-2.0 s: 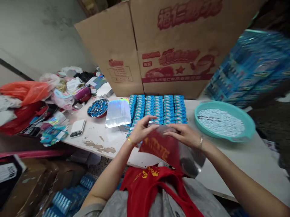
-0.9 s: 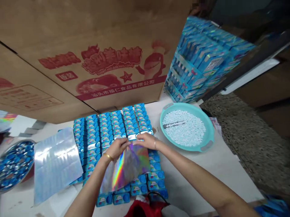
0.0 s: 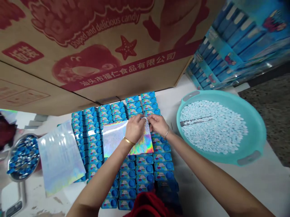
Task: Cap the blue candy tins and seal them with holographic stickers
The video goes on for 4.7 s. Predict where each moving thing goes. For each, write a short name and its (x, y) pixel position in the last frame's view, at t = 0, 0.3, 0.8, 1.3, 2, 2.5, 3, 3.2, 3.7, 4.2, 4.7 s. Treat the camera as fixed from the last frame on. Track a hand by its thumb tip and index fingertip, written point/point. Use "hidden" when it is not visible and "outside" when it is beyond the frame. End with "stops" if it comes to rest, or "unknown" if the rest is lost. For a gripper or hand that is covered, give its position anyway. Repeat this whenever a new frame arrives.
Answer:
holographic sticker sheet: (127, 139) (125, 139) (125, 136) (125, 136) (125, 136) (127, 136) (127, 136) (127, 136) (127, 135) (128, 135) (127, 133)
holographic sticker strip: hidden (145, 133) (148, 107) (149, 93) stops
holographic sticker strip: hidden hidden hidden hidden hidden hidden hidden hidden hidden (142, 130) (149, 105)
left hand: (144, 122)/(146, 122) (142, 131)/(141, 133) (143, 103)/(140, 106) (143, 93)/(143, 95) (144, 95)/(139, 88) (139, 117)/(139, 115) (140, 117)/(139, 118) (140, 119)/(141, 117) (140, 119)/(141, 117) (138, 126)/(137, 129) (143, 103)/(142, 106)
right hand: (146, 117)/(147, 121) (146, 118)/(146, 122) (155, 105)/(155, 111) (156, 91)/(156, 95) (156, 96)/(150, 95) (143, 115)/(145, 114) (144, 116)/(146, 119) (145, 115)/(146, 119) (144, 115)/(146, 119) (144, 114)/(145, 117) (155, 102)/(156, 108)

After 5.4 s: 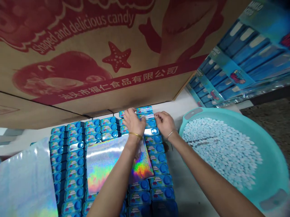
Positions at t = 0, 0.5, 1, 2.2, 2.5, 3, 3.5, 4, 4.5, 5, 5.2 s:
holographic sticker sheet: (119, 163) (119, 164) (120, 163) (117, 170) (116, 174) (115, 170) (115, 170) (115, 170) (114, 170) (116, 172) (116, 172)
holographic sticker strip: hidden hidden hidden hidden (125, 154) (151, 126) (152, 123) (149, 125) stops
left hand: (143, 117)/(137, 111) (128, 129)/(131, 129) (132, 139)/(132, 139) (129, 152)/(130, 149) (119, 150)/(115, 154) (145, 126)/(143, 129) (147, 123)/(142, 120) (135, 125)/(135, 122) (122, 144)/(123, 141) (123, 155)/(125, 150) (123, 150)/(122, 142)
right hand: (156, 116)/(153, 115) (139, 138)/(137, 131) (137, 140)/(136, 134) (134, 143)/(132, 138) (138, 143)/(135, 137) (159, 124)/(160, 129) (159, 122)/(159, 121) (158, 133)/(153, 124) (130, 153)/(127, 145) stops

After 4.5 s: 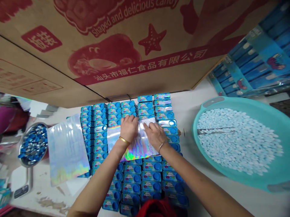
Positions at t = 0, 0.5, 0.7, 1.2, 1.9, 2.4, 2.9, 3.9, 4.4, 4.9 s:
holographic sticker strip: hidden hidden hidden hidden hidden (154, 131) (171, 114) (167, 116) stops
left hand: (139, 122)/(140, 120) (141, 130)/(142, 127) (140, 126)/(139, 121) (140, 129)/(142, 121) (143, 136)/(144, 131) (151, 128)/(147, 129) (164, 114)/(164, 115) (137, 125)/(139, 122) (139, 133)/(140, 132) (153, 132)/(147, 133)
right hand: (145, 130)/(143, 124) (145, 129)/(143, 124) (145, 130)/(143, 124) (145, 129)/(143, 124) (148, 130)/(143, 124) (161, 131)/(160, 134) (180, 112)/(178, 116) (149, 132)/(147, 124) (145, 132)/(144, 126) (167, 134)/(165, 138)

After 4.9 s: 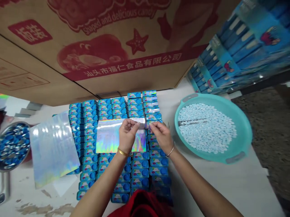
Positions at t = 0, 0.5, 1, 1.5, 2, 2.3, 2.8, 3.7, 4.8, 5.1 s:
holographic sticker strip: (144, 126) (159, 116) (156, 116) stops
left hand: (140, 122)/(135, 125) (153, 116)/(153, 116) (153, 115)/(150, 112) (121, 121)/(124, 118) (122, 130)/(126, 127) (123, 127)/(124, 122) (123, 134)/(124, 135) (154, 122)/(154, 123) (118, 125)/(120, 123) (119, 127)/(122, 127)
right hand: (152, 124)/(150, 129) (165, 113)/(166, 116) (166, 120)/(161, 118) (139, 126)/(136, 119) (131, 127)/(130, 122) (132, 128)/(130, 122) (132, 128)/(130, 122) (167, 121)/(167, 123) (128, 129)/(125, 123) (129, 129)/(125, 124)

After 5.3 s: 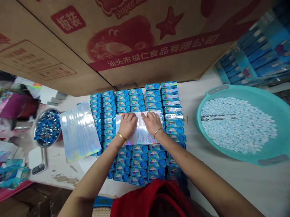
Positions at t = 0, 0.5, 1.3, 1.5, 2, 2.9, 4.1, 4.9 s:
holographic sticker sheet: (140, 128) (137, 126) (137, 126) (137, 126) (139, 127) (144, 141) (139, 153) (139, 153)
holographic sticker strip: hidden (160, 131) (179, 120) (179, 120) (178, 121) (177, 123) stops
holographic sticker strip: hidden hidden hidden hidden hidden hidden (184, 145) (179, 128)
left hand: (137, 122)/(138, 122) (156, 129)/(152, 130) (176, 121)/(172, 117) (175, 120)/(170, 114) (134, 112)/(137, 108) (132, 130)/(134, 129) (177, 145)/(173, 146) (175, 129)/(169, 122)
right hand: (145, 119)/(141, 114) (168, 131)/(166, 136) (188, 121)/(188, 118) (188, 124)/(184, 124) (161, 123)/(159, 117) (137, 129)/(138, 127) (193, 146)/(191, 149) (189, 131)/(184, 129)

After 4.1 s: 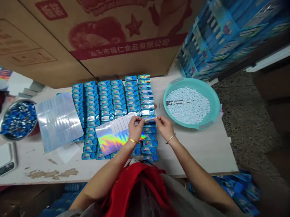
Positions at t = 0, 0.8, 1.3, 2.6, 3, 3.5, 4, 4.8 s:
holographic sticker sheet: (118, 134) (118, 134) (123, 134) (127, 139) (118, 141) (117, 137) stops
holographic sticker strip: (150, 120) (150, 112) stops
holographic sticker strip: hidden hidden hidden hidden (90, 145) (140, 130) (152, 117) (152, 116)
left hand: (144, 119)/(142, 121) (146, 112)/(141, 107) (114, 121)/(115, 118) (107, 135)/(108, 125) (89, 145)/(73, 136) (134, 131)/(125, 119) (148, 118)/(141, 107) (149, 118)/(147, 119)
right hand: (155, 118)/(155, 122) (156, 113)/(154, 112) (138, 119)/(137, 115) (116, 125)/(117, 128) (106, 130)/(109, 128) (146, 129)/(148, 134) (159, 117)/(158, 121) (164, 120)/(159, 122)

